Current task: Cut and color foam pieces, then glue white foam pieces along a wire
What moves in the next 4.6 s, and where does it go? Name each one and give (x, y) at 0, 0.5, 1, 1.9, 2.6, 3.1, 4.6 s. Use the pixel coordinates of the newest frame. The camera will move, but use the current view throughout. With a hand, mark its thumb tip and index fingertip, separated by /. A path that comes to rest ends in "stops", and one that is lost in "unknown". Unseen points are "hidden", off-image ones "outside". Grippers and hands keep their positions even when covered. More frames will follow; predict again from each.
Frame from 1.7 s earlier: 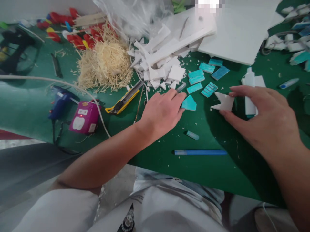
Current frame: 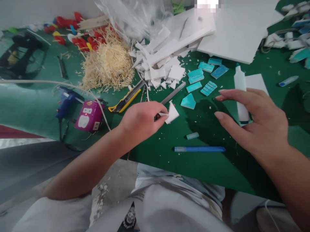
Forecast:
white marker with teal end: (241, 94) (236, 95) (215, 104) (245, 99) (246, 99) (251, 97) (271, 103)
white V-notched foam piece: (170, 114) (192, 122) (177, 117) (202, 110) (182, 90) (238, 138) (195, 115)
teal pentagon foam piece: (188, 102) (188, 102) (200, 104) (224, 102) (225, 101) (226, 101) (221, 102)
left hand: (164, 116)/(166, 117) (184, 123)/(184, 123) (169, 119)/(171, 119) (191, 110)/(190, 111) (176, 98)/(178, 98) (224, 136)/(226, 140) (188, 116)/(190, 105)
right hand: (217, 111)/(212, 95) (215, 112)/(211, 96) (202, 120)/(195, 103) (232, 107)/(224, 97) (237, 103)/(225, 97) (239, 100)/(230, 94) (245, 100)/(237, 99)

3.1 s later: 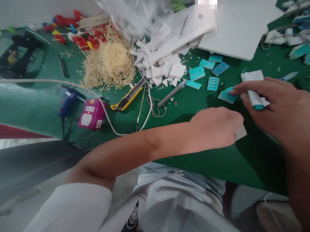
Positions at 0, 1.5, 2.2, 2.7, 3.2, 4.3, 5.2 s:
white marker with teal end: (253, 92) (272, 97) (251, 107) (234, 107) (221, 111) stops
white V-notched foam piece: (240, 132) (198, 111) (197, 111) (199, 109) (197, 108) stops
left hand: (226, 130)/(228, 135) (191, 112)/(192, 101) (182, 116)/(179, 109) (184, 113)/(180, 115) (185, 110)/(181, 110) (179, 108)/(180, 109) (178, 109)/(178, 112)
right hand: (241, 96)/(232, 90) (247, 95)/(239, 93) (253, 97)/(229, 99) (218, 112)/(205, 99) (208, 119)/(196, 105) stops

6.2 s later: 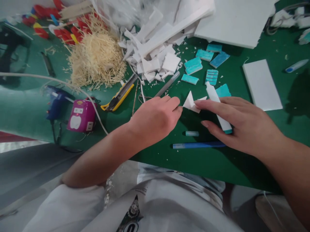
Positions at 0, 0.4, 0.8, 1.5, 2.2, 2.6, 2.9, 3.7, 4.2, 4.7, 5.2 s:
white marker with teal end: (218, 108) (219, 109) (219, 109) (219, 108) (215, 92) (235, 82) (234, 84) (233, 84) (223, 91) (257, 101) (244, 109)
white V-notched foam piece: (192, 104) (193, 104) (193, 104) (194, 104) (195, 104) (202, 103) (201, 103) (200, 105) (195, 110) (188, 104) (191, 106)
left hand: (173, 112)/(174, 113) (176, 109)/(173, 112) (178, 107)/(174, 113) (178, 105)/(178, 109) (179, 108)/(177, 107) (183, 102)/(185, 103) (183, 102)/(185, 103) (170, 92)/(168, 94) (188, 114)/(205, 95) (184, 111)/(185, 92) (185, 110)/(188, 99)
right hand: (204, 119)/(191, 107) (204, 118)/(192, 108) (205, 118)/(194, 107) (204, 118)/(194, 107) (202, 110)/(190, 97) (205, 109)/(200, 89) (204, 110)/(200, 91) (206, 110)/(197, 93) (204, 118)/(193, 103) (265, 89)/(238, 76) (214, 97)/(216, 102)

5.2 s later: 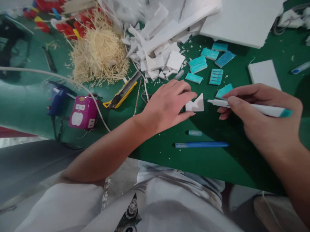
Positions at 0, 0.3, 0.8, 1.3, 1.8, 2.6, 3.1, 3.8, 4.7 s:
white marker with teal end: (252, 108) (247, 106) (244, 105) (242, 103) (237, 103) (237, 101) (237, 102) (238, 103) (241, 106)
left hand: (190, 109)/(192, 98) (191, 108)/(189, 103) (189, 108)/(191, 100) (188, 109)/(187, 102) (187, 109)/(185, 107) stops
right hand: (221, 96)/(223, 101) (220, 95)/(219, 101) (221, 95)/(218, 99) (219, 94)/(219, 98) (217, 96)/(215, 98) (217, 94)/(216, 97) (218, 94)/(215, 99) (218, 95)/(216, 100) (216, 96)/(216, 103)

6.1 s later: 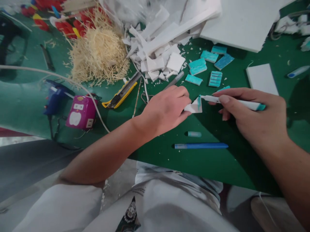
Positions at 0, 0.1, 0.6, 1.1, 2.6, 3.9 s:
white marker with teal end: (234, 102) (236, 104) (237, 104) (241, 105) stops
right hand: (215, 96)/(214, 100) (214, 96)/(214, 102) (219, 98)/(216, 104) (222, 95)/(218, 104) stops

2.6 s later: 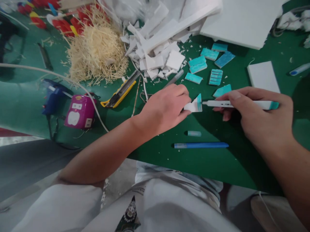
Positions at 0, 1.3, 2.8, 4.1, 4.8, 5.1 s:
white marker with teal end: (241, 104) (241, 103) (245, 104) (237, 104) (234, 103) (238, 106)
right hand: (224, 94)/(220, 103) (224, 93)/(220, 102) (225, 93)/(220, 102) (217, 96)/(214, 104) (215, 94)/(213, 100) (217, 95)/(214, 103)

